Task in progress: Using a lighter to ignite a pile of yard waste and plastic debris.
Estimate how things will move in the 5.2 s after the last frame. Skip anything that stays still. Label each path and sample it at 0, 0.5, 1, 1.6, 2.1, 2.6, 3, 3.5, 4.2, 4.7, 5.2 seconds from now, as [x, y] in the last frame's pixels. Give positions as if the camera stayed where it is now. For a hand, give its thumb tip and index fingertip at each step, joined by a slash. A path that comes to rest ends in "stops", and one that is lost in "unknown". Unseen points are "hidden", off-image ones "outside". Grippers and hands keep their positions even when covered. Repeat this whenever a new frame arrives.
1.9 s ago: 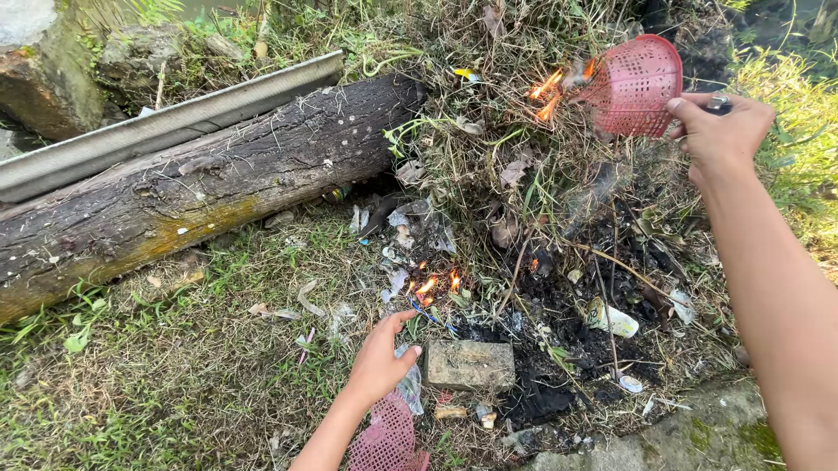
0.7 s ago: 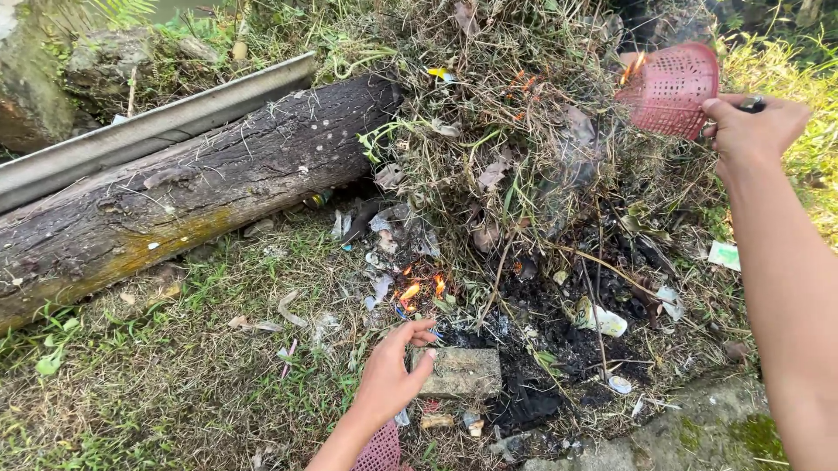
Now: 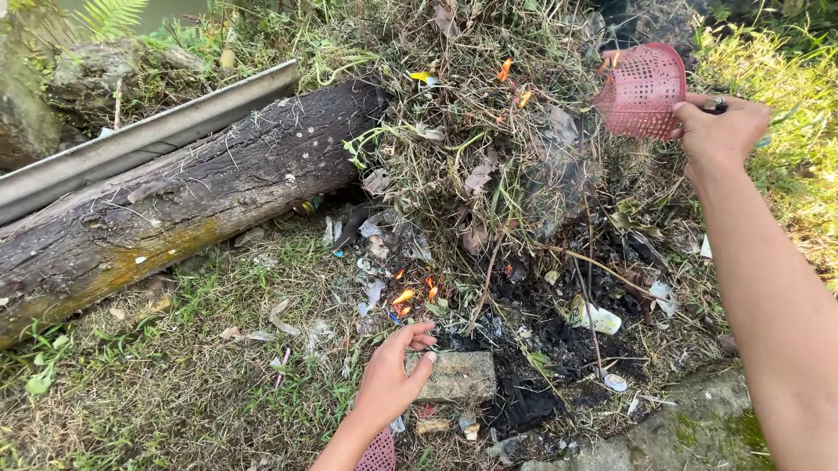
curved pink plastic basket piece: [643, 90] [635, 88] [629, 90] [618, 90] [617, 89] [628, 87] [648, 87] [660, 99] [601, 127] [583, 143] [578, 145]
black lighter: [715, 106] [708, 102] [700, 102] [676, 109] [682, 109] [695, 107] [721, 113] [739, 130] [684, 150] [653, 169] [647, 173]
left hand: [429, 358]/[430, 326] [431, 357]/[432, 326] [431, 358]/[432, 326] [431, 359]/[431, 329] [430, 359]/[430, 327] [427, 362]/[428, 328] [426, 364]/[426, 329] [425, 367]/[425, 332] [424, 368]/[425, 334] stops
right hand: [678, 102]/[684, 102] [674, 100]/[677, 90] [666, 98]/[669, 89] [656, 113]/[659, 78] [655, 111]/[663, 100] [668, 104]/[678, 89] [690, 110]/[700, 96] [700, 124]/[709, 111] [646, 143]/[649, 134] [621, 163]/[627, 154] [618, 163]/[624, 155]

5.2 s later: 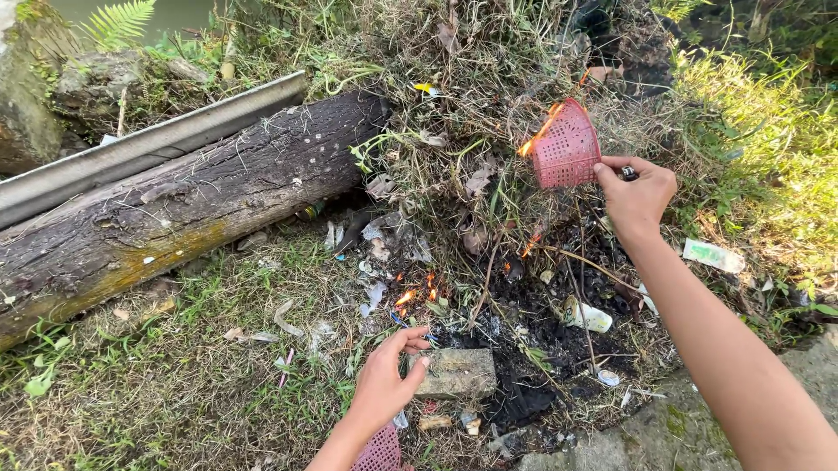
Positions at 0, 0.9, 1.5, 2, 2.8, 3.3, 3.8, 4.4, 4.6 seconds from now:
curved pink plastic basket piece: [566, 145] [593, 138] [581, 151] [590, 160] [628, 164] [578, 27] [532, 50] stops
black lighter: [627, 173] [672, 138] [652, 166] [662, 188] [719, 158] [645, 16] hidden hidden hidden
left hand: [424, 362]/[424, 327] [423, 362]/[424, 328] [415, 364]/[416, 331] [417, 364]/[417, 333] [418, 368]/[418, 335] [404, 366]/[404, 335] stops
right hand: [601, 165]/[606, 157] [636, 142]/[645, 134] [620, 162]/[628, 154] [628, 178]/[640, 178] [669, 166]/[694, 168] [612, 32]/[634, 27] outside [453, 320]/[470, 307] [462, 321]/[478, 312]

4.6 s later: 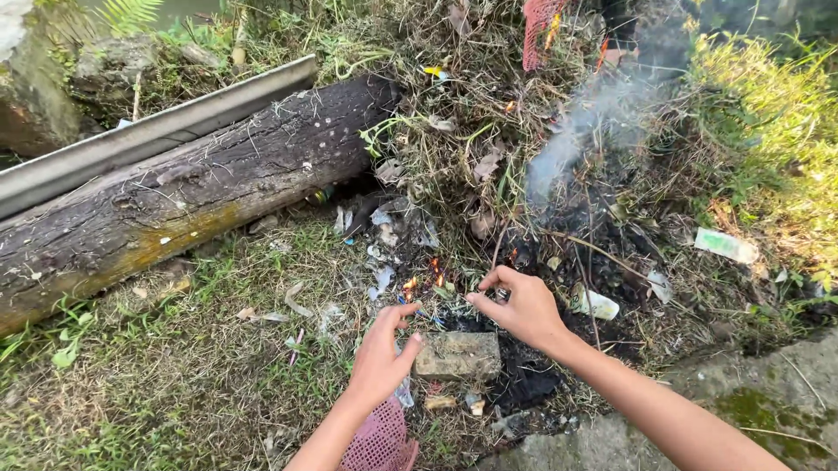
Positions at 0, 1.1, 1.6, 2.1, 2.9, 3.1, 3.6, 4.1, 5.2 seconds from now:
pink plastic mesh basket piece: [381, 440] [381, 440] [381, 440] [381, 440] [381, 440] [381, 440] [381, 440] [389, 424] [394, 385]
black lighter: hidden [493, 315] [476, 317] [479, 314] [503, 309] [501, 310] [504, 314] [486, 343] hidden
left hand: [418, 338]/[416, 306] [406, 352]/[404, 323] unknown
right hand: [471, 299]/[488, 291] [469, 322]/[484, 314] [454, 324]/[468, 317] [456, 321]/[467, 314] [482, 317]/[493, 308] [483, 320]/[490, 308] [484, 317]/[488, 314] [475, 348]/[475, 345] [438, 382]/[432, 352]

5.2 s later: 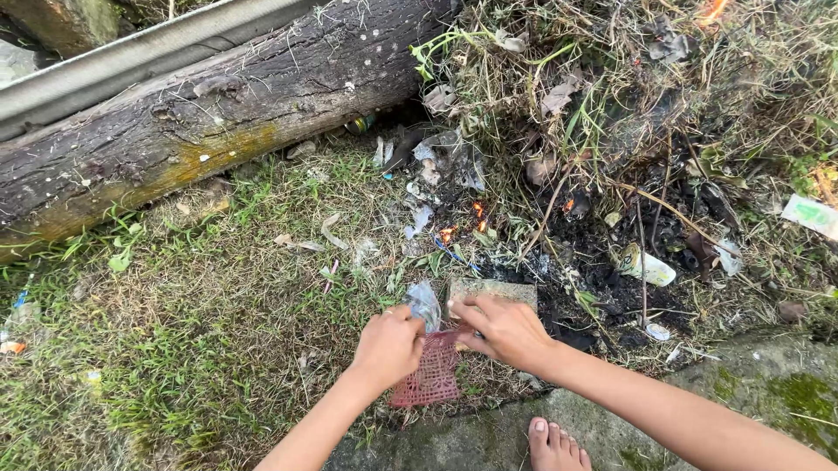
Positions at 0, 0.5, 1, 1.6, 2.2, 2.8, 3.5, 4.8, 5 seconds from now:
pink plastic mesh basket piece: [427, 372] [436, 359] [440, 389] [444, 360] [462, 349] [469, 381] [439, 377] [454, 365] [455, 366]
small pink mesh fragment: hidden hidden hidden hidden hidden hidden [512, 322] [507, 304] [505, 304]
black lighter: hidden hidden hidden hidden hidden [514, 314] [540, 300] [565, 292] [564, 292]
left hand: [418, 339]/[416, 334] [423, 339]/[431, 326] [466, 369]/[467, 335] [467, 360]/[458, 290] [451, 358]/[467, 294] [462, 354]/[472, 309] [446, 385]/[408, 298] [445, 341]/[408, 278] [445, 341]/[409, 282]
right hand: [459, 337]/[456, 307] [489, 342]/[477, 334] [486, 343]/[468, 329] [492, 318]/[475, 305] [487, 333]/[478, 330] [494, 331]/[490, 333] [508, 304]/[515, 301] [535, 295]/[537, 289] [534, 297]/[534, 287]

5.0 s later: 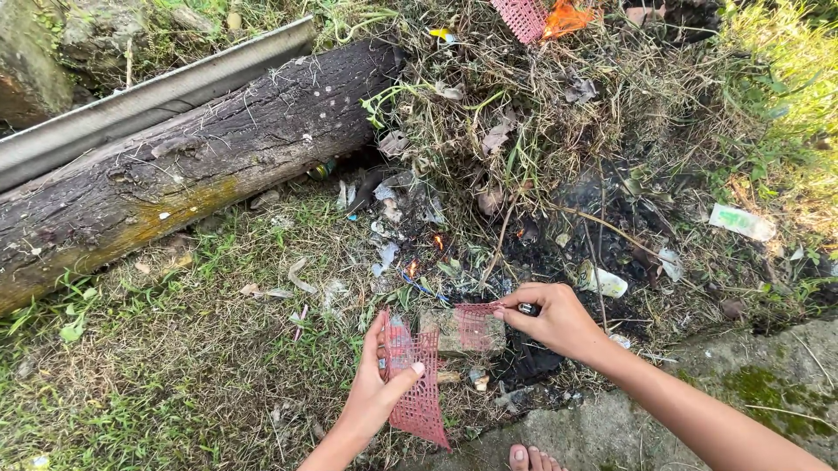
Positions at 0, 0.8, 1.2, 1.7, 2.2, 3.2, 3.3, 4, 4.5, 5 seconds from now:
small pink mesh fragment: [475, 326] [476, 330] [476, 330] [478, 331] [487, 327] [490, 313] [490, 315] [481, 338] stops
black lighter: [528, 309] [525, 311] [525, 312] [527, 311] [527, 309] [532, 301] [532, 303] [518, 323] stops
left hand: [420, 368]/[381, 314] [425, 370]/[379, 309] [424, 368]/[380, 309] [424, 367]/[380, 310] [424, 367]/[380, 310] [425, 368]/[379, 311] [426, 368]/[379, 311] [423, 367]/[377, 310] [418, 367]/[369, 315] [409, 364]/[354, 317]
right hand: [501, 316]/[500, 307] [496, 318]/[496, 311] [496, 319]/[495, 313] [503, 319]/[494, 307] [512, 324]/[493, 308] [506, 308]/[507, 285] [505, 309]/[504, 288] [503, 333]/[494, 321] [497, 335]/[490, 327] [497, 336]/[491, 328]

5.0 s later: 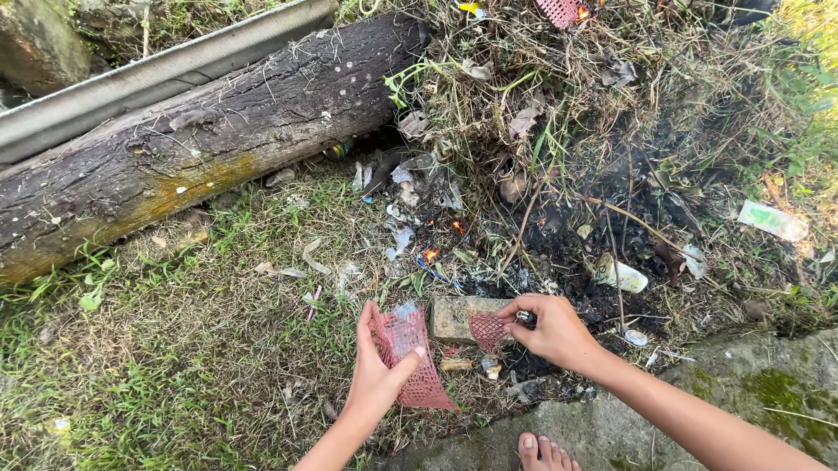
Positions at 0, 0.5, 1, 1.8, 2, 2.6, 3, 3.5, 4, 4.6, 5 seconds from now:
pink plastic mesh basket piece: [412, 362] [411, 362] [425, 400] [404, 402] [400, 402] stops
small pink mesh fragment: [487, 330] [484, 329] [466, 349] hidden hidden hidden hidden hidden hidden hidden hidden
black lighter: [525, 317] [521, 318] [503, 337] hidden hidden hidden hidden hidden hidden hidden hidden
thin blue plastic strip: [439, 275] [439, 275] [438, 273] [438, 270] [435, 269] [435, 270] [434, 269] [435, 267] [432, 260] [429, 256] [437, 255]
left hand: [420, 351]/[366, 301] [417, 351]/[359, 300] [427, 400]/[425, 328] [409, 414]/[417, 362] [407, 413]/[416, 360] [404, 416]/[415, 361] [402, 417]/[415, 363] stops
right hand: [510, 327]/[503, 319] [507, 328]/[501, 318] [492, 346]/[485, 342] [478, 313]/[464, 296] [469, 305]/[459, 289] [471, 307]/[469, 303] [471, 305]/[468, 302] [475, 304]/[462, 294] [472, 303]/[474, 304] [478, 300]/[480, 305] [484, 302]/[462, 280]

